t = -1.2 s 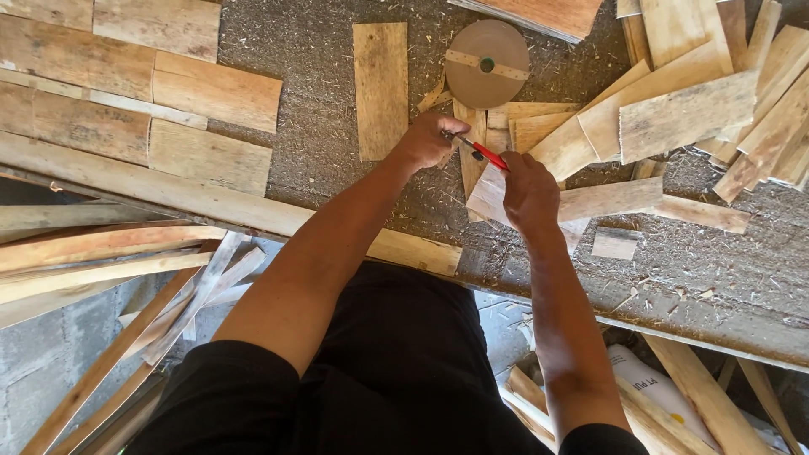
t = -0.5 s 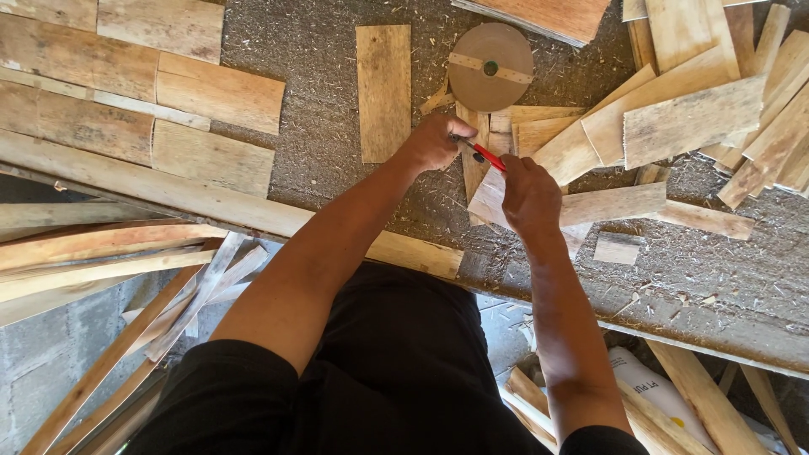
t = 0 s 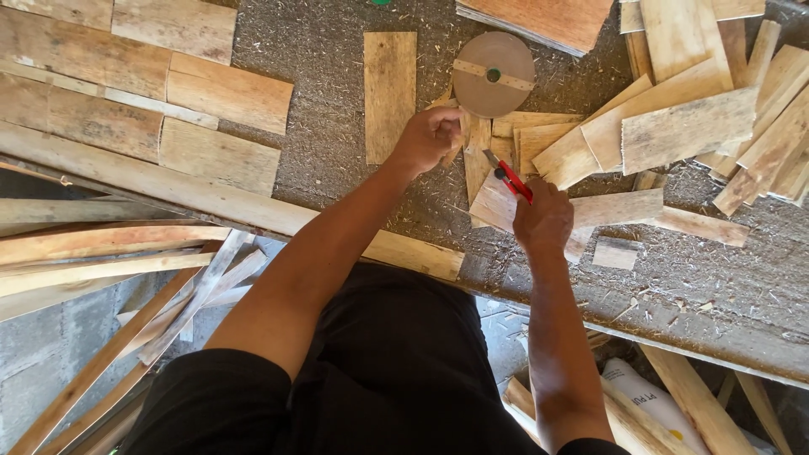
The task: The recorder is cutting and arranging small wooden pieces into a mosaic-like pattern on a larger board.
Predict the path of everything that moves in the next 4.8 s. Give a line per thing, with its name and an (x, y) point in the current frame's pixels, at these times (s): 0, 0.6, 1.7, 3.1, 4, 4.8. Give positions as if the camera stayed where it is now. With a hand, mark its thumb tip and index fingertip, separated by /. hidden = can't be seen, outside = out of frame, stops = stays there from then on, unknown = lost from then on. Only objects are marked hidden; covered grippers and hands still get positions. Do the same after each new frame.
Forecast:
short strip of brown paper tape: (456, 139) (434, 149) (389, 104) outside outside outside
left hand: (452, 144)/(460, 119) (435, 150)/(433, 132) (369, 96)/(361, 97) outside outside outside
right hand: (518, 195)/(526, 186) (440, 158)/(441, 155) (408, 110)/(405, 117) outside outside/(392, 1) outside

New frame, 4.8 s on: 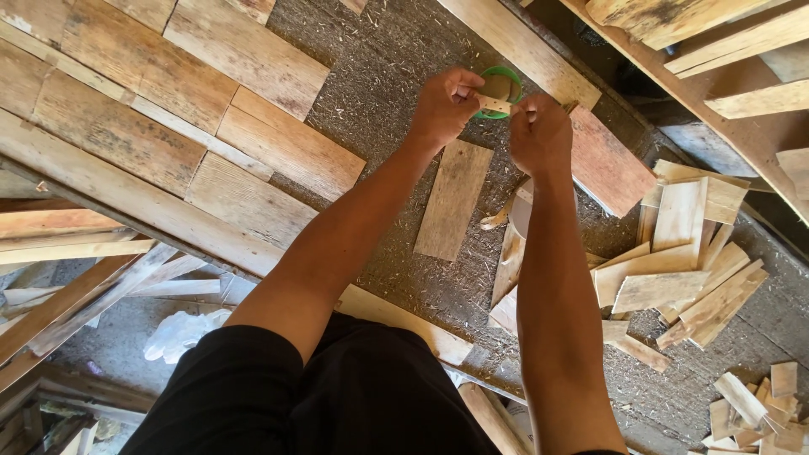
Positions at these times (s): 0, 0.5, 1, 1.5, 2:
short strip of brown paper tape: (494, 105) (488, 97) (474, 108) (478, 143) (490, 227)
left hand: (482, 99)/(482, 84) (478, 99)/(464, 94) (463, 116)/(452, 108) (463, 149)/(456, 139) (473, 224)/(466, 206)
right hand: (516, 107)/(517, 112) (488, 92)/(545, 84) (489, 87)/(547, 81) (504, 138)/(497, 144) (515, 222)/(510, 227)

